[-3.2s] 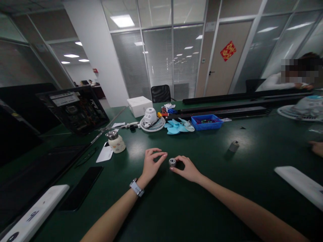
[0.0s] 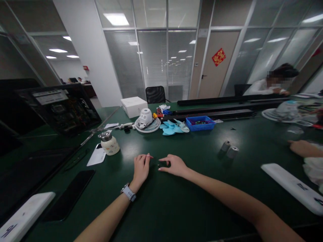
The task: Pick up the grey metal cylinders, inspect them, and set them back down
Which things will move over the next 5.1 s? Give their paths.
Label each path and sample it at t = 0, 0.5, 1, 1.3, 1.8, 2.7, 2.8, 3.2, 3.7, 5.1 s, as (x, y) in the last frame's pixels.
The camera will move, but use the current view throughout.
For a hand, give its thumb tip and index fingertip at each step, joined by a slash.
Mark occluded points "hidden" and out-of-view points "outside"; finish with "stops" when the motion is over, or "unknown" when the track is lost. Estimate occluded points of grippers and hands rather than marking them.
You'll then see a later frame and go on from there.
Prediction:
grey metal cylinder: (226, 146) (226, 146) (226, 146) (226, 146) (226, 144) (166, 164) (167, 164) (173, 161) (183, 156) hidden
left hand: (149, 156)/(153, 159) (151, 156)/(154, 159) (152, 157)/(154, 160) (152, 157)/(154, 160) (152, 157)/(154, 159) (164, 158)/(165, 157) (160, 156)/(161, 156) (157, 163)/(158, 161) (152, 158)/(154, 156) (152, 160)/(152, 156)
right hand: (160, 169)/(160, 161) (218, 143)/(215, 141) (236, 147)/(235, 148) (232, 147)/(236, 146) (216, 144)/(221, 145) (164, 170)/(164, 161) (165, 169)/(166, 161) (167, 166)/(170, 158) (184, 152)/(177, 151) (221, 142)/(223, 137)

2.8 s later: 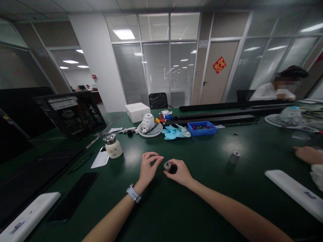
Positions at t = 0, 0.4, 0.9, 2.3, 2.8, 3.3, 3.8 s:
grey metal cylinder: (168, 167) (173, 164) (183, 159) hidden (226, 148) stops
tiny dark metal part: (159, 168) (159, 168) (159, 168) (159, 168) (159, 168) (159, 168) (172, 159)
left hand: (161, 160)/(161, 159) (158, 166)/(158, 164) (153, 161)/(155, 160) (153, 163)/(153, 160) (152, 161)/(150, 159) stops
right hand: (166, 172)/(166, 164) (168, 169)/(170, 161) (185, 156)/(178, 155) (222, 147)/(223, 142) (157, 172)/(156, 161) (162, 168)/(159, 164) (174, 158)/(173, 157)

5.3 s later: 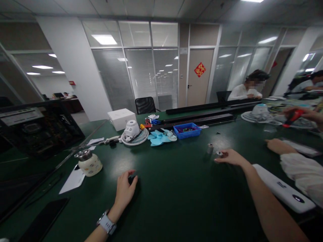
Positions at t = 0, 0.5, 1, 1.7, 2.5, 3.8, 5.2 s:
grey metal cylinder: hidden (161, 173) (156, 177) (158, 176) (158, 175) (221, 155) (217, 157)
tiny dark metal part: hidden hidden hidden hidden (143, 179) (143, 179) (222, 147)
left hand: (137, 176)/(135, 172) (142, 176)/(142, 170) (154, 175)/(156, 171) (143, 178)/(144, 174) (140, 176)/(142, 172) (136, 173)/(137, 171) (136, 172)/(136, 171)

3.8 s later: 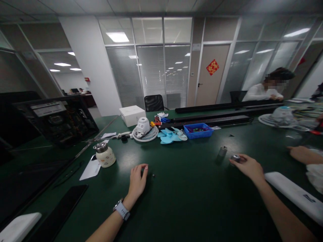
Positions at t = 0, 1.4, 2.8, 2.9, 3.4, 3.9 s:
grey metal cylinder: (223, 151) (223, 151) (210, 151) (189, 160) (168, 175) (171, 174)
tiny dark metal part: (153, 175) (236, 151) hidden hidden hidden hidden
left hand: (147, 168)/(148, 166) (147, 167)/(146, 166) (148, 168)/(146, 166) (148, 168)/(146, 165) (169, 174)/(169, 170) (153, 172)/(154, 169)
right hand: (230, 159)/(235, 158) (237, 151)/(237, 151) (205, 153)/(210, 152) (189, 162)/(193, 158) (167, 182)/(167, 174) (169, 181)/(170, 173)

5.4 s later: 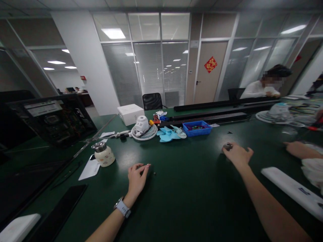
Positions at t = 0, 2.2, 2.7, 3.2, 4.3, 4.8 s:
grey metal cylinder: (232, 157) (232, 157) (232, 157) (236, 153) (175, 176) (174, 176)
right hand: (223, 148)/(227, 146) (228, 144)/(225, 142) (228, 144)/(228, 142) (228, 157)/(232, 152) (173, 183)/(171, 173) (173, 184)/(171, 172)

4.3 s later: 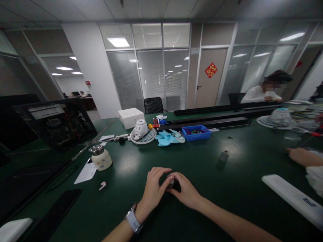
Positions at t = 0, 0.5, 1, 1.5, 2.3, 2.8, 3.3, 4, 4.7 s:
grey metal cylinder: (171, 182) (169, 182) (173, 179) (174, 178) (213, 161) (232, 160) (232, 164) (232, 164) hidden
tiny dark metal part: hidden hidden hidden (154, 180) (154, 180) (154, 180) (154, 180) (234, 157) hidden
left hand: (171, 178)/(172, 173) (165, 175)/(166, 173) (155, 178)/(156, 173) (148, 172)/(151, 171) (148, 172)/(150, 171) (147, 172)/(148, 171) stops
right hand: (169, 189)/(168, 179) (169, 190)/(168, 177) (169, 188)/(171, 173) (172, 177)/(171, 171) (210, 167)/(210, 162) (226, 163)/(229, 155) (153, 182)/(154, 177) (235, 158)/(233, 158) (221, 153)/(229, 150)

